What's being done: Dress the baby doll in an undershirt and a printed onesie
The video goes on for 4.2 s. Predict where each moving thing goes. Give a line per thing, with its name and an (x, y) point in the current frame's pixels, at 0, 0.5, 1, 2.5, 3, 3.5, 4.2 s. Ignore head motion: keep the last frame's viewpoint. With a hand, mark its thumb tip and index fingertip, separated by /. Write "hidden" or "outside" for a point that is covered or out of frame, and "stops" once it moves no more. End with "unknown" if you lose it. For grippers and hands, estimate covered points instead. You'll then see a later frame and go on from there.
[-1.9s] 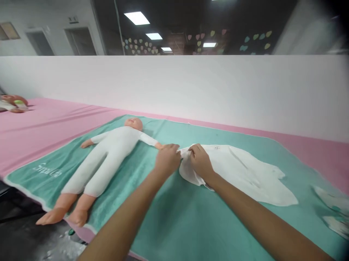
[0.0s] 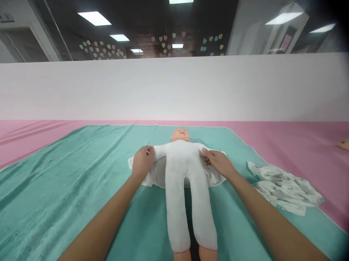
baby doll with white cloth body: (184, 164) (181, 170) (192, 174) (185, 165) (187, 162) (187, 162) (185, 165)
white baby undershirt: (160, 173) (159, 174) (170, 172) (161, 165) (158, 162) (158, 168) (155, 163)
left hand: (154, 150)/(154, 151) (146, 153)/(149, 153) (150, 154)/(150, 154) (153, 144)/(155, 151) (157, 137)/(156, 142) (168, 131)/(168, 138) (159, 141)/(159, 144)
right hand: (202, 150)/(204, 161) (144, 165)/(146, 159) (163, 153)/(166, 150) (193, 162)/(196, 152) (196, 161)/(197, 152) (196, 163)/(197, 152) (195, 163)/(194, 154)

